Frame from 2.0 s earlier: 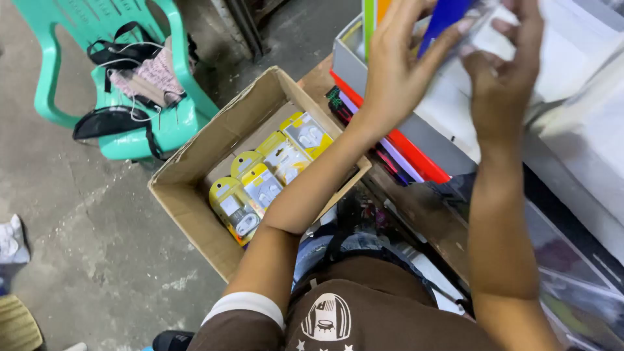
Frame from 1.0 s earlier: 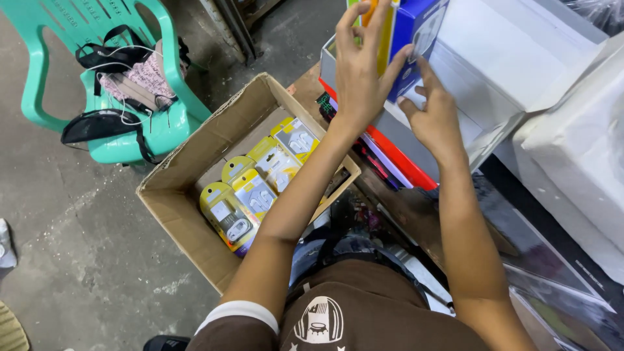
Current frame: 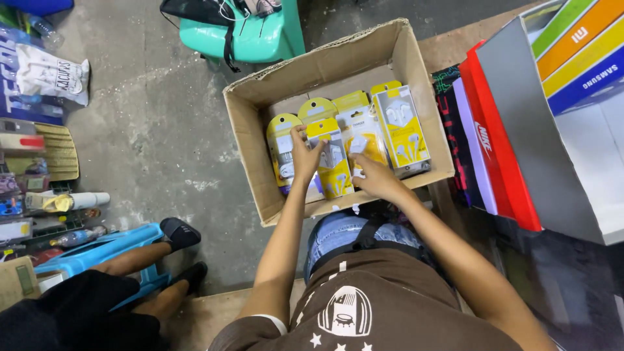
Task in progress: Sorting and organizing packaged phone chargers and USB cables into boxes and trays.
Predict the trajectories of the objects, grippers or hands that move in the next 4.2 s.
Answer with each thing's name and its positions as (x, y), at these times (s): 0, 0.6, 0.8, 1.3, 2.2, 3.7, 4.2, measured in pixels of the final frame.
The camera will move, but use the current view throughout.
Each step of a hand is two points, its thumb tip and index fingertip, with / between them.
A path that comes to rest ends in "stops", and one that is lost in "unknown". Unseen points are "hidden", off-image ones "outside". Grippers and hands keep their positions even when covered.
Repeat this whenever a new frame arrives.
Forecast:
yellow earphone box: (330, 158) (518, 67) outside outside outside outside outside
yellow earphone box: (402, 127) (402, 127) (402, 127) (402, 127) (402, 127) (583, 28) outside
left hand: (326, 141)/(305, 126) (501, 105)/(491, 29) outside outside outside (540, 37)/outside outside
right hand: (351, 180)/(350, 155) (442, 141)/(544, 89) (562, 141)/outside outside outside outside outside

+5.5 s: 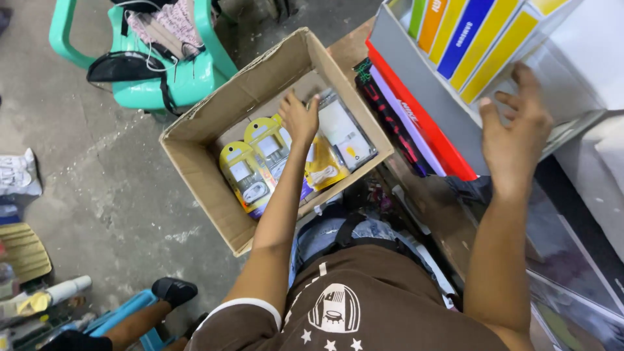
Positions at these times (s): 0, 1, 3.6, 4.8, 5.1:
silver and white plastic pouch: (343, 132) outside hidden hidden hidden
yellow and white charger pack: (322, 164) (322, 164) (292, 153) (292, 168) (295, 174)
left hand: (317, 95)/(288, 82) outside (278, 166)/(271, 155) (283, 148)/(271, 140) (286, 129)/(274, 123)
right hand: (486, 104)/(519, 66) outside unknown

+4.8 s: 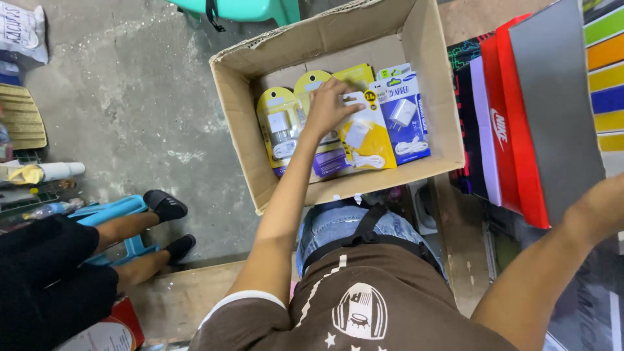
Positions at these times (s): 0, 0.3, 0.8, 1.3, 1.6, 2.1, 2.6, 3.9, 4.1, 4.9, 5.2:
yellow and white charger pack: (365, 133) (364, 139) (393, 138) stops
blue Samsung charger pack: (403, 119) (403, 119) (400, 86) (322, 123) (333, 128) stops
green data cable pack: (394, 72) (394, 72) (394, 72) (394, 72) (394, 72) (408, 118) (551, 26) outside outside (611, 177) (611, 177)
green data cable pack: hidden hidden hidden hidden hidden hidden (497, 138) (497, 138) (497, 138) (417, 120) (416, 113)
left hand: (363, 108)/(350, 95) (370, 87)/(356, 75) (379, 69)/(373, 64) (289, 89)/(285, 82) (375, 65)/(370, 49) (396, 73)/(393, 64) (500, 27)/outside outside outside (417, 78)/(412, 57) (415, 79)/(415, 62)
right hand: outside/(613, 166) outside outside outside outside outside outside outside outside outside (565, 173)/(571, 163)

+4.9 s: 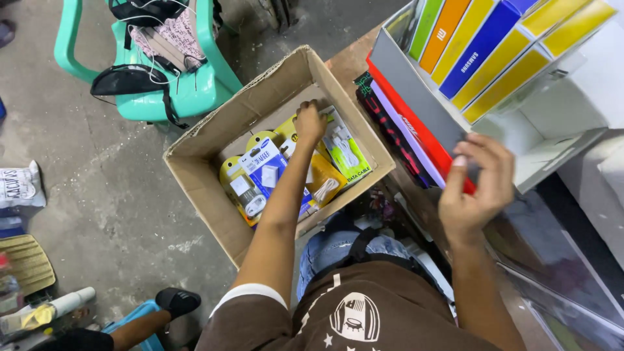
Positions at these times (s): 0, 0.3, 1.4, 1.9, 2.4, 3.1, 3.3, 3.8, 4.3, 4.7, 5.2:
yellow and white charger pack: (320, 175) (320, 175) (320, 175) (320, 175) (320, 175) (320, 175) (320, 175) (293, 178) (248, 183) (247, 183) (276, 185)
blue Samsung charger pack: (269, 174) (269, 174) (269, 174) (269, 174) (269, 174) (269, 174) (269, 174) (269, 174) (220, 167) (215, 163) (228, 185)
green data cable pack: (343, 146) (341, 140) (595, 89) (579, 58) (539, 85) (513, 118) stops
green data cable pack: hidden hidden (322, 146) (322, 146) (322, 146) (322, 146) (322, 146) (322, 146) (290, 153) (299, 151) (266, 116)
round-topped yellow charger pack: (261, 142) (261, 142) (261, 142) (261, 142) (261, 142) (261, 142) (261, 142) (261, 142) (220, 156) (212, 153) (220, 152)
left hand: (325, 115)/(314, 101) (325, 116)/(320, 103) (566, 66)/(552, 47) (575, 43)/(588, 20) (469, 53)/(475, 33) (321, 133)/(307, 113) (323, 131)/(304, 115) (302, 149)/(299, 146) (260, 172)/(255, 167) (257, 174)/(250, 168) (281, 171)/(275, 160)
right hand: (464, 156)/(463, 147) (405, 157)/(403, 149) (500, 153)/(574, 119) (481, 135)/(550, 93) (483, 137)/(557, 101) (368, 175)/(366, 165) (345, 178)/(341, 167) (330, 179)/(329, 170) (289, 159)/(286, 141) (299, 154)/(297, 133) (277, 141)/(293, 107)

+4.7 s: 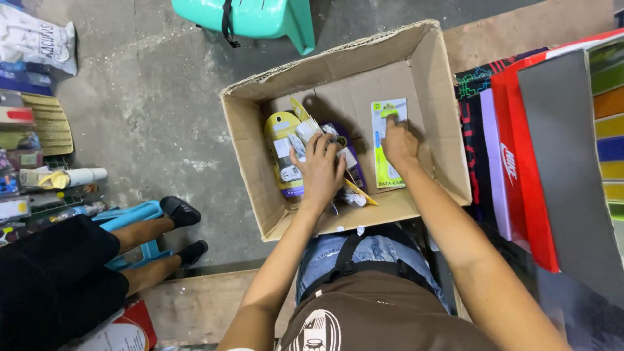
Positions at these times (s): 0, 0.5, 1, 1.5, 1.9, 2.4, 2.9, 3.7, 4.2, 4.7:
yellow and white charger pack: (351, 185) (374, 192) (394, 197) (495, 219) stops
blue Samsung charger pack: (310, 137) (318, 169) (343, 207) stops
green data cable pack: (391, 142) (457, 147) outside outside outside outside stops
round-topped yellow charger pack: (302, 115) (320, 125) (372, 172) stops
grey shoebox with hinged lid: (585, 175) (585, 175) (585, 175) (585, 175) (585, 175) (593, 165) (612, 153) (607, 128) (613, 132) (618, 129)
left hand: (343, 158)/(337, 148) (367, 161)/(364, 147) (405, 172)/(407, 147) (589, 266)/outside (621, 281)/outside outside outside outside outside outside
right hand: (383, 141)/(391, 117) (414, 156)/(468, 127) outside outside outside outside outside outside (620, 258)/outside (612, 279)/outside

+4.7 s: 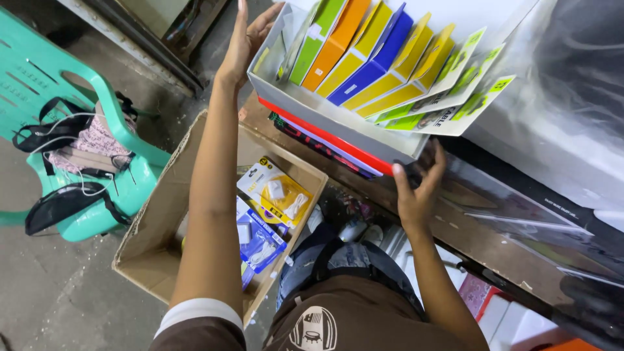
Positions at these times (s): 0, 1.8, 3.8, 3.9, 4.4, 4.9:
left hand: (241, 5)/(287, 6) outside unknown
right hand: (395, 167)/(434, 142) (415, 134)/(433, 117) (408, 114)/(444, 89) (406, 117)/(443, 94) (397, 122)/(436, 104) (406, 120)/(441, 101)

